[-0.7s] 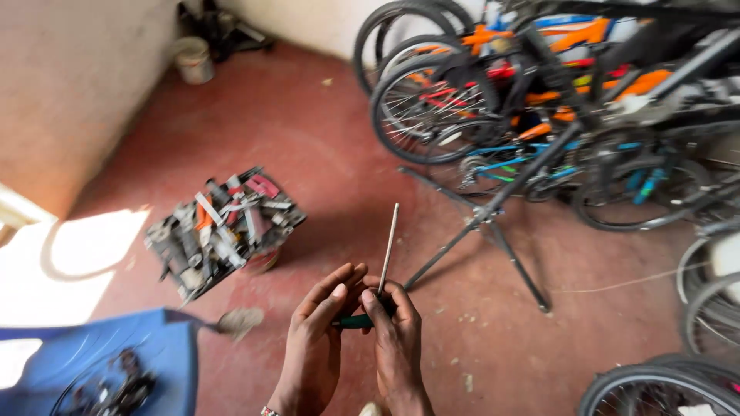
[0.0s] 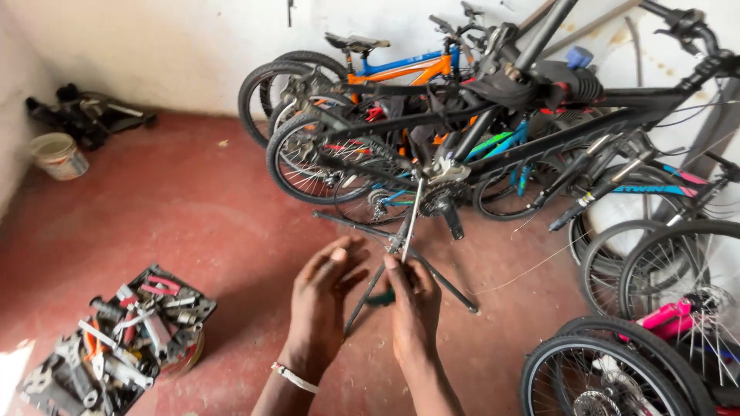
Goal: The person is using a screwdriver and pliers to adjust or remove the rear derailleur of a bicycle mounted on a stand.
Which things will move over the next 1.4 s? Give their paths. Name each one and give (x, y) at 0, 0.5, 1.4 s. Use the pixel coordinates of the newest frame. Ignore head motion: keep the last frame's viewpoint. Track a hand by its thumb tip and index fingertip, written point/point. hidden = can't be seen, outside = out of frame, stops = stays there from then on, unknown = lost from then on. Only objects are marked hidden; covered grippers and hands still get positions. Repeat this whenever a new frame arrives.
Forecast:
green-handled T-shaped screwdriver: (402, 259) (381, 216) (457, 243)
left hand: (336, 254)/(351, 237) (283, 76)/(311, 84) (432, 152)/(445, 148)
right hand: (391, 262)/(383, 265) (381, 185)/(363, 171) (446, 220)/(434, 228)

